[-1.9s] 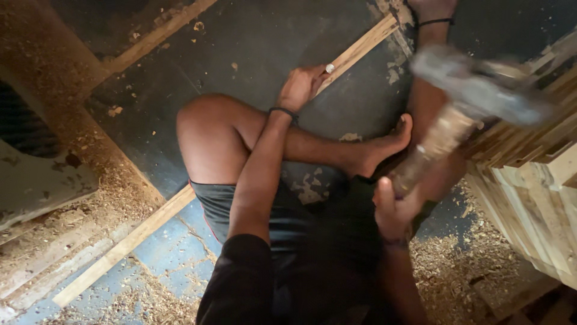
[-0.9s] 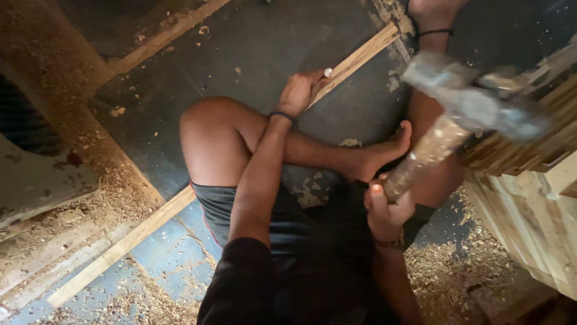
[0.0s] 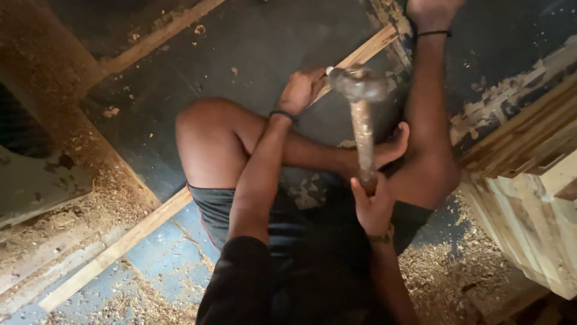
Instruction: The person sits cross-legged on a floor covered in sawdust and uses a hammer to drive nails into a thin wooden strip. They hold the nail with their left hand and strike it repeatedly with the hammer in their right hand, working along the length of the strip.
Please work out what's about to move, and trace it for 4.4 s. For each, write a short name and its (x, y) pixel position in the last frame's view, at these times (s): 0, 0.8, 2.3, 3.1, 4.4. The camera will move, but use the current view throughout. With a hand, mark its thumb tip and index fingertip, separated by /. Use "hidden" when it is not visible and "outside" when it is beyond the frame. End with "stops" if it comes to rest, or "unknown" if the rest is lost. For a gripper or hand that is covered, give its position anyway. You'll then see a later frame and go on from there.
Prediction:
hammer with wooden handle: (362, 122) (359, 106) (356, 169) (361, 161) (426, 131)
nail-like metal tool with round head: (327, 73) (326, 76) (325, 80) (346, 75) (347, 76)
long thin wooden strip: (355, 59) (355, 59) (361, 73) (382, 69) (372, 67)
left hand: (323, 79)/(327, 68) (328, 78)/(327, 73) (327, 90)/(322, 85) (346, 83)/(347, 75) (343, 83)/(346, 76)
right hand: (353, 179)/(365, 175) (355, 164)/(369, 163) (354, 195)/(341, 192) (360, 167)/(350, 169) (384, 165)/(391, 161)

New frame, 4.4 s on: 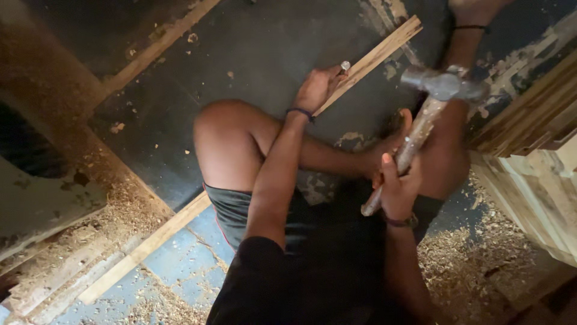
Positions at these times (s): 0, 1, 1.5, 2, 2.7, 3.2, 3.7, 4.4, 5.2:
hammer with wooden handle: (426, 120) (382, 108) (447, 122) (423, 104) (456, 125) (429, 109) (399, 115) (401, 113) (506, 159)
nail-like metal tool with round head: (343, 69) (344, 75) (344, 71) (344, 75) (346, 76) (347, 77) (346, 77) (347, 82) (340, 84)
left hand: (340, 76)/(343, 68) (340, 81)/(342, 74) (343, 78)/(344, 70) (338, 82)/(343, 74) (342, 81)/(346, 75) (340, 81)/(346, 79) (341, 85)/(347, 78) (336, 87)/(344, 81) (334, 89)/(340, 84)
right hand: (386, 157)/(393, 152) (369, 137)/(382, 133) (401, 151)/(410, 140) (387, 135)/(409, 123) (405, 156)/(408, 152) (394, 138)/(414, 129) (377, 147)/(380, 147) (376, 139)/(404, 119) (442, 167)/(443, 157)

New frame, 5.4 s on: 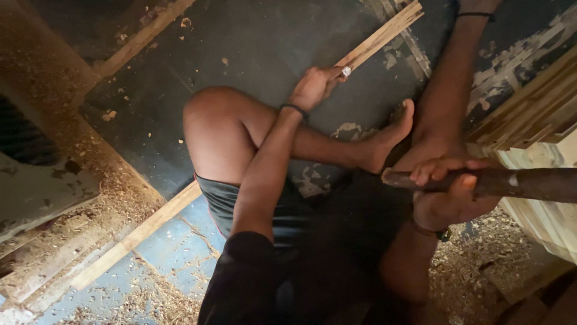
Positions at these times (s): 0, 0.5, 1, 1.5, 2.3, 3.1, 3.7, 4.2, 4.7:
hammer with wooden handle: (518, 182) (383, 113) (467, 152) (434, 118) (528, 182) (402, 120) (509, 139) (372, 125) (444, 116)
nail-like metal tool with round head: (344, 72) (347, 76) (344, 70) (345, 71) (341, 63) (341, 62) (341, 63) (339, 60) (336, 62)
left hand: (340, 79)/(347, 70) (339, 81)/(348, 71) (339, 75)/(343, 66) (339, 78)/(345, 68) (337, 70)/(342, 61) (339, 68)/(341, 59) (337, 69)/(340, 62) stops
right hand: (468, 178)/(468, 168) (369, 143)/(377, 144) (405, 167)/(414, 156) (390, 144)/(397, 139) (448, 175)/(459, 169) (376, 151)/(381, 150) (429, 137)/(434, 134) (359, 148)/(368, 155) (397, 147)/(403, 143)

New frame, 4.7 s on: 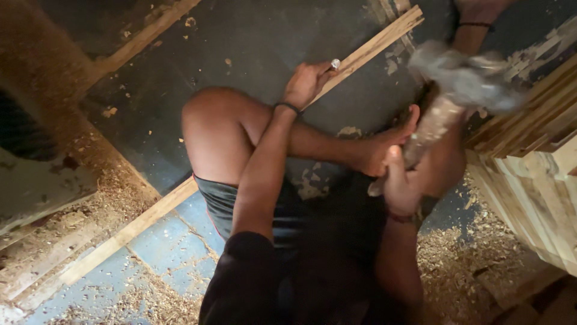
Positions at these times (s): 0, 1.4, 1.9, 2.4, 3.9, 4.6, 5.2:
hammer with wooden handle: (439, 117) (483, 140) (399, 111) (486, 146) (372, 107) (360, 143) (350, 144)
nail-like metal tool with round head: (334, 66) (338, 69) (337, 67) (337, 70) (341, 78) (318, 73) (307, 79)
long thin wooden strip: (371, 49) (371, 49) (371, 49) (371, 49) (371, 49) (368, 54) (357, 56)
left hand: (331, 73)/(335, 65) (331, 73)/(335, 68) (334, 72)/(338, 64) (335, 76)/(337, 69) (333, 82)/(342, 72) (317, 78)/(316, 74) (314, 95)/(309, 84)
right hand: (394, 148)/(399, 144) (414, 144)/(414, 143) (376, 140)/(377, 144) (422, 156)/(423, 152) (362, 141)/(369, 142) (363, 141)/(347, 148) (355, 147)/(338, 150)

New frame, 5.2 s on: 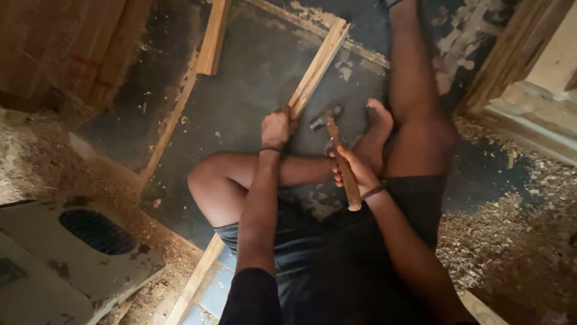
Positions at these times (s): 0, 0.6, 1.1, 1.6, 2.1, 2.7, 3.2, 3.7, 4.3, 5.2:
hammer with wooden handle: (338, 146) (339, 152) (338, 147) (340, 146) (339, 145) (339, 150) (371, 108) (378, 91) (335, 99) (436, 92)
nail-like metal tool with round head: (286, 110) (292, 106) (284, 93) (284, 93) (283, 95) (280, 87) (298, 85) (302, 87) (309, 88) (310, 88)
long thin wooden strip: (314, 74) (327, 62) (323, 57) stops
left hand: (297, 120)/(289, 113) (302, 104)/(295, 102) (292, 91)/(291, 85) (293, 95)/(291, 87) (291, 97)/(289, 89) (291, 92)/(290, 90) (301, 90)/(300, 85) (299, 91)/(302, 84) (306, 95)/(307, 90) (309, 92)/(309, 86)
right hand: (341, 147)/(331, 156) (339, 154)/(332, 162) (338, 147)/(332, 156) (340, 147)/(332, 156) (340, 146)/(332, 155) (338, 154)/(335, 160) (360, 155)/(360, 143) (360, 127)/(369, 122) (342, 118)/(353, 103) (399, 98)/(413, 82)

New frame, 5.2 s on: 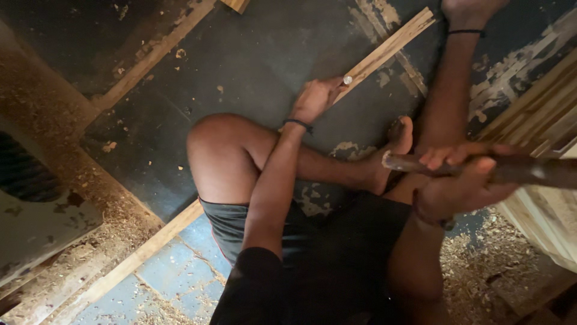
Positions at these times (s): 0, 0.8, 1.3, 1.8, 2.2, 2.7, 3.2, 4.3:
hammer with wooden handle: (523, 170) (503, 177) (498, 163) (440, 124) (489, 163) (385, 117) (440, 133) (402, 139)
right hand: (481, 158)/(496, 146) (441, 178)/(441, 164) (457, 157)/(460, 145) (409, 149)/(405, 155) (432, 161)/(434, 157) (378, 141)/(403, 118) (407, 152)/(440, 138) (385, 163)/(390, 163)

